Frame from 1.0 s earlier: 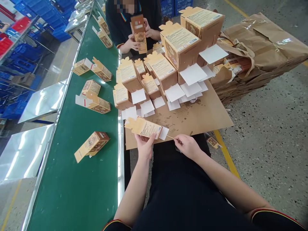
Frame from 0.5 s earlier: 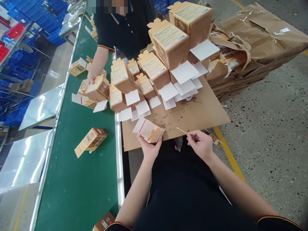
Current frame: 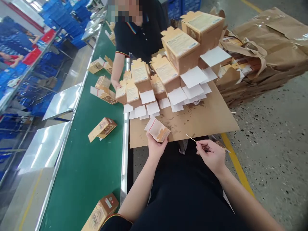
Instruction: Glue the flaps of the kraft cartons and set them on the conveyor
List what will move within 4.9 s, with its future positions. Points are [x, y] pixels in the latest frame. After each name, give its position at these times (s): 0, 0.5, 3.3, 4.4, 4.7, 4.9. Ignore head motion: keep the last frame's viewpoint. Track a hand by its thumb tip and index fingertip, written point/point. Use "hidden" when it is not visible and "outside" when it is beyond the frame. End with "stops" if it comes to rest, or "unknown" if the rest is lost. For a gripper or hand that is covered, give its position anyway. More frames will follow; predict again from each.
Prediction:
thin glue swab stick: [193, 139] [192, 142] [247, 173] [177, 151] [178, 150] [182, 153]
printed kraft carton: [158, 130] [99, 149] [101, 107] stops
printed kraft carton: hidden hidden [252, 159] [195, 154] [193, 152] [192, 153]
left hand: [167, 137]/[153, 131] [118, 145]/[96, 150] [245, 181]/[243, 177] [179, 157]/[185, 157] [179, 154]/[186, 153] [180, 159]/[187, 141]
right hand: [196, 142]/[196, 145] [197, 146]/[198, 147] [275, 165]/[279, 166] [184, 159]/[185, 161] [180, 157]/[182, 161] [183, 158]/[183, 160]

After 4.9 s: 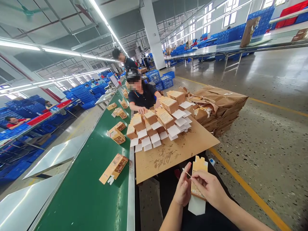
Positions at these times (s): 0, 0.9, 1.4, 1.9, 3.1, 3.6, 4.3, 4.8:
thin glue swab stick: [189, 175] [199, 134] [197, 131] [195, 129] [183, 157] [191, 156] [188, 153] [192, 153]
printed kraft carton: [199, 178] [154, 159] [153, 150] [158, 148] [161, 151] [164, 155] [99, 179] [123, 133]
left hand: [189, 184]/[191, 166] [153, 171]/[146, 161] [154, 163]/[145, 157] [163, 159]/[150, 155] [169, 161]/[152, 158] [172, 166]/[159, 161] [111, 183]/[92, 190] [114, 147]/[108, 149]
right hand: [190, 178]/[192, 184] [205, 134]/[204, 138] [191, 130]/[192, 134] [199, 130]/[198, 133] [189, 158]/[188, 162] [196, 157]/[196, 162] [192, 151]/[194, 156] [196, 150]/[197, 157]

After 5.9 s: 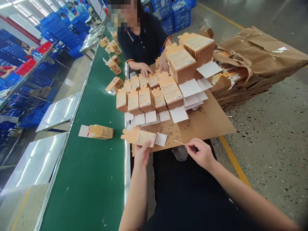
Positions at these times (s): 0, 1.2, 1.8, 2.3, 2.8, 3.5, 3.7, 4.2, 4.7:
thin glue swab stick: [180, 142] [184, 140] [189, 145] [189, 139] [208, 113] [205, 108] [202, 124] [168, 147] [178, 138]
printed kraft carton: [142, 137] [155, 137] [150, 138] [87, 151] stops
printed kraft carton: [122, 100] [122, 100] [122, 100] [122, 100] [122, 100] [121, 138] [141, 139] [147, 136] [152, 138]
left hand: [149, 141]/[141, 132] [164, 143]/[150, 137] [155, 143]/[141, 139] [110, 158]/[90, 166] [116, 99]/[115, 103] [132, 142]/[123, 132] [150, 141]/[142, 134] [159, 139]/[146, 135] [163, 143]/[147, 137]
right hand: [186, 144]/[186, 149] [188, 142]/[188, 147] [196, 147]/[196, 153] [196, 141]/[197, 145] [212, 115]/[211, 119] [210, 109]/[209, 113] [207, 127]/[205, 130] [173, 147]/[174, 153] [183, 141]/[182, 145]

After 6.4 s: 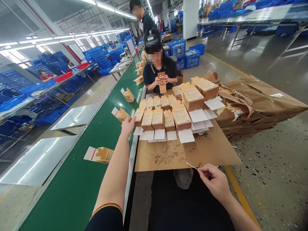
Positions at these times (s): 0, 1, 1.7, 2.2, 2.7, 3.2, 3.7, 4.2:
thin glue swab stick: [193, 166] hidden [184, 166] [178, 169] [191, 165] [195, 170] [194, 164] [193, 161]
printed kraft carton: [139, 117] [139, 157] [161, 154] [162, 153] [166, 154] [171, 156] [96, 174] [121, 132]
left hand: [136, 118]/[133, 120] [141, 162]/[140, 154] [168, 160]/[159, 153] [169, 160]/[160, 152] unknown
right hand: [199, 169]/[199, 176] [204, 134]/[203, 136] [192, 169]/[190, 173] [184, 171]/[182, 178] [197, 171]/[196, 176] [202, 175]/[200, 180] [201, 168]/[201, 174] [200, 164]/[199, 170]

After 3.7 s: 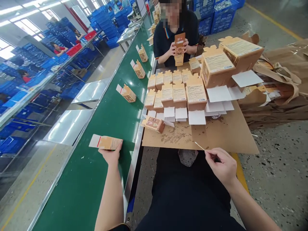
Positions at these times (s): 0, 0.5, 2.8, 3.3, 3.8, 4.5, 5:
thin glue swab stick: [200, 146] [200, 144] hidden [218, 133] [177, 146] [196, 143] [203, 146]
printed kraft carton: [108, 142] [146, 72] stops
printed kraft carton: [154, 124] [154, 124] [171, 127] [164, 128] [160, 128] [173, 132] [150, 134]
left hand: [122, 140]/[104, 142] [151, 136]/[148, 123] [165, 130]/[164, 129] [161, 137]/[156, 128] [163, 134]/[153, 129] [174, 142]/[158, 135] [154, 139]/[138, 137]
right hand: [207, 151]/[206, 156] [207, 147]/[205, 153] [219, 117]/[216, 121] [224, 138]/[222, 140] [182, 148]/[181, 153] [202, 147]/[199, 150] [209, 150]/[207, 154]

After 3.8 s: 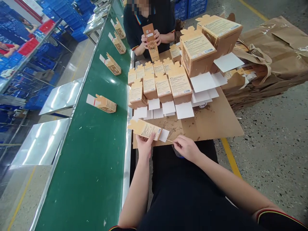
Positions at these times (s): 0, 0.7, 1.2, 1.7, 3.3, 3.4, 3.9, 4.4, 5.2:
thin glue swab stick: [170, 141] [187, 135] [194, 137] [189, 130] [199, 138] [184, 139] [172, 141] [183, 134] [192, 139]
printed kraft carton: [146, 130] [159, 132] [134, 140] [96, 120] stops
printed kraft carton: hidden hidden [124, 93] [124, 93] [126, 129] [141, 131] [147, 130] [155, 132] [113, 138]
left hand: [153, 133]/[143, 128] [166, 137]/[149, 134] [145, 139]/[127, 141] [107, 147]/[86, 159] [135, 132]/[129, 122] [149, 134]/[141, 125] [157, 133]/[147, 127] [166, 137]/[150, 131] [130, 136]/[109, 137]
right hand: [175, 142]/[174, 147] [193, 138]/[192, 141] [201, 140]/[199, 144] [196, 133]/[195, 139] [206, 141]/[205, 146] [192, 141]/[191, 146] [177, 142]/[176, 147] [188, 136]/[186, 140] [198, 141]/[198, 147]

